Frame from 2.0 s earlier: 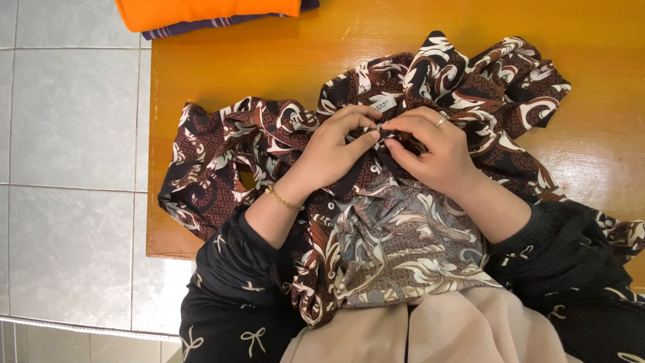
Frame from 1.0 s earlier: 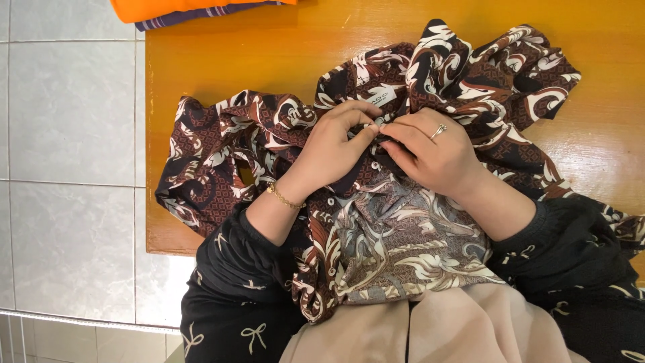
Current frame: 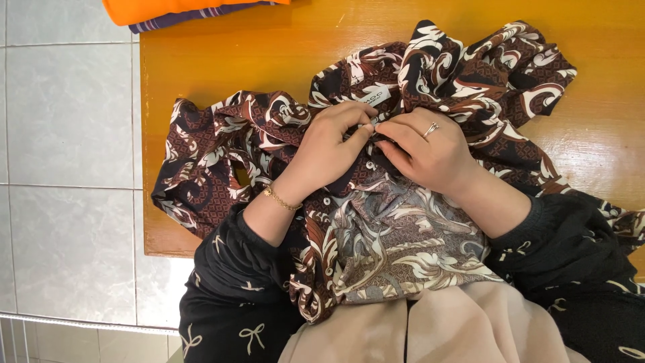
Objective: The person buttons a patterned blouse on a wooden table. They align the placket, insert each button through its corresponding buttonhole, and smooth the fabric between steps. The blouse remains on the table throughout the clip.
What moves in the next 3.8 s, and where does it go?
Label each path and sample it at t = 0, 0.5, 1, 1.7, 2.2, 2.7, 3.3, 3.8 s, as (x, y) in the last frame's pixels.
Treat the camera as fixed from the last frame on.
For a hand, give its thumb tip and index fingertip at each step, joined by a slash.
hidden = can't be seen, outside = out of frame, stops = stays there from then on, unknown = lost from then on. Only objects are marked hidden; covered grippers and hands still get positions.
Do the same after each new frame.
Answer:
left hand: (369, 124)/(372, 134) (365, 119)/(371, 133) (369, 125)/(370, 132) (367, 125)/(368, 135) (369, 123)/(371, 135) (378, 141)/(378, 122) (373, 136)/(374, 129) (376, 136)/(374, 131)
right hand: (378, 134)/(377, 127) (384, 137)/(382, 135) (381, 136)/(378, 127) (382, 136)/(377, 130) (382, 136)/(382, 127) (383, 138)/(385, 124) (387, 136)/(391, 123) (393, 132)/(395, 123)

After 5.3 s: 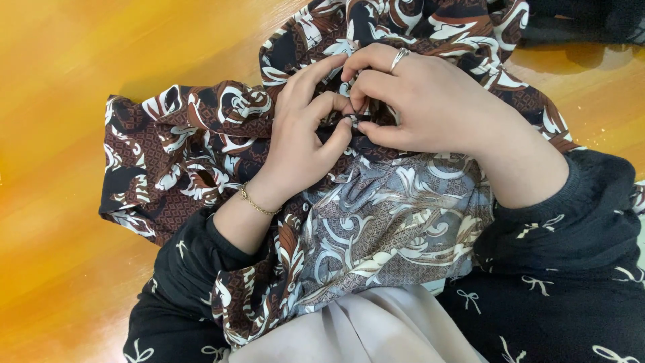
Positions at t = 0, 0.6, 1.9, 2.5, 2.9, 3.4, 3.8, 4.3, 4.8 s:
brown, black and white patterned blouse: (356, 158) (356, 160) (358, 156) (361, 154) (361, 155) (361, 152) (349, 146) (339, 151) (341, 176)
left hand: (345, 118)/(346, 118) (342, 119)/(344, 119) (347, 110)/(346, 109) (339, 103)/(351, 87) (335, 112)/(338, 107) (330, 87)/(333, 83) (319, 112)/(320, 116) (326, 142)/(321, 140) (339, 162)/(331, 161)
right hand: (365, 121)/(362, 105) (361, 122)/(355, 105) (365, 100)/(360, 92) (368, 98)/(362, 88) (370, 98)/(365, 89) (385, 87)/(375, 72) (366, 136)/(371, 119) (350, 147)/(361, 140) (348, 164)/(348, 161)

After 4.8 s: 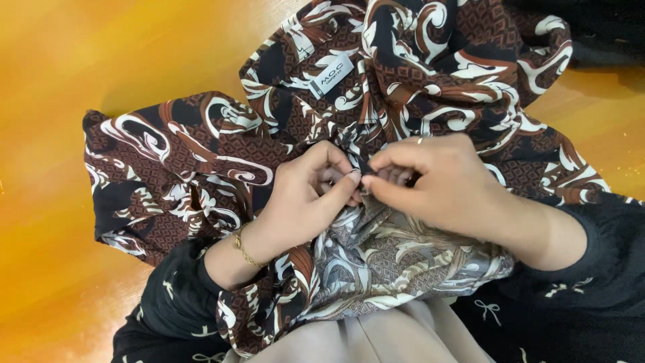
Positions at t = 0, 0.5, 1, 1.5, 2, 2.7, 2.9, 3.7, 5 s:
brown, black and white patterned blouse: (359, 195) (368, 201) (369, 203) (369, 203) (369, 204) (365, 207) (363, 206) stops
left hand: (356, 178)/(347, 178) (366, 188)/(356, 184) (368, 193)/(355, 190) (368, 190)/(355, 188) (365, 190)/(361, 185) (362, 190)/(358, 183) (363, 189)/(355, 183) (358, 185)/(348, 185) (357, 185)/(342, 194)
right hand: (367, 182)/(367, 178) (374, 176)/(375, 166) (379, 179)/(371, 172) (375, 179)/(373, 176) (374, 182)/(372, 176) (369, 185)/(378, 181) (366, 180)/(384, 180) (360, 182)/(377, 184) (360, 182)/(385, 190)

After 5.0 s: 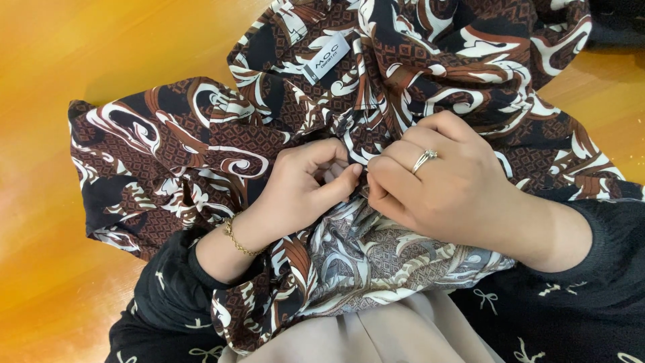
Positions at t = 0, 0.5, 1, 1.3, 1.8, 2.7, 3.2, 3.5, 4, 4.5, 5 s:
right hand: (363, 167)/(390, 176) (376, 163)/(382, 164) (377, 164)/(383, 165) (379, 164)/(385, 165) (379, 162)/(386, 168) (379, 162)/(381, 163) (377, 163)/(381, 164) (379, 164)/(380, 163) (377, 165)/(379, 164) (381, 163)/(379, 163) (369, 180)/(380, 166)

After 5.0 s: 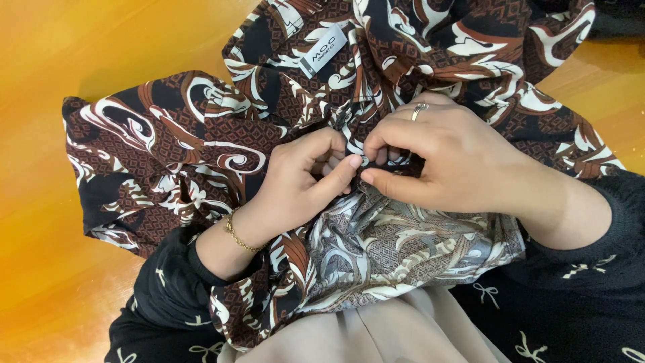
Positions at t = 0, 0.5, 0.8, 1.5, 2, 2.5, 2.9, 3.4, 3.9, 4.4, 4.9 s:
brown, black and white patterned blouse: (363, 188) (365, 185) (365, 184) (364, 185) (366, 184) (366, 185) (365, 184) (364, 182) (361, 175) (365, 171) (364, 162)
left hand: (358, 161)/(340, 169) (359, 166)/(345, 166) (360, 161)/(344, 166) (359, 158)/(343, 171) (357, 159)/(344, 167) (358, 156)/(343, 167) (354, 155)/(343, 167) (351, 151)/(344, 163) (314, 155)/(328, 164) (352, 171)/(340, 168) (337, 184)/(338, 182)
right hand: (364, 175)/(376, 160) (374, 158)/(373, 156) (375, 156)/(372, 155) (369, 167)/(374, 160) (375, 156)/(372, 157) (370, 161)/(373, 155) (370, 158)/(375, 154) (369, 155)/(374, 149) (382, 140)/(386, 136) (390, 130)/(395, 124) (421, 69)/(428, 75)

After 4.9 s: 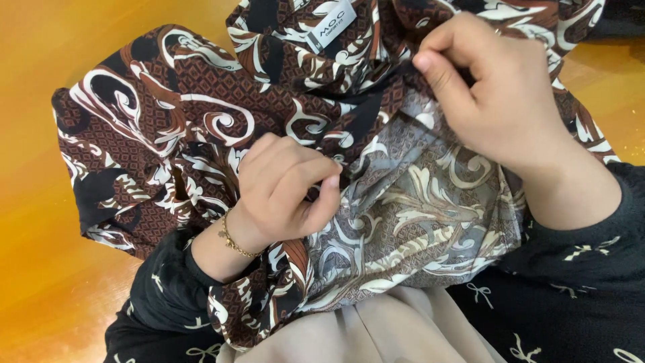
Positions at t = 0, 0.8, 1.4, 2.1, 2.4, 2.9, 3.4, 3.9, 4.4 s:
brown, black and white patterned blouse: (361, 151) (362, 144) (354, 138) (340, 49) outside outside outside outside outside
left hand: (333, 173)/(334, 171) (335, 162)/(321, 181) (337, 144)/(325, 141) (283, 90)/(277, 81) outside outside outside outside outside
right hand: (420, 55)/(427, 61) (485, 114)/(470, 102) (480, 119)/(492, 112) outside outside outside outside outside outside

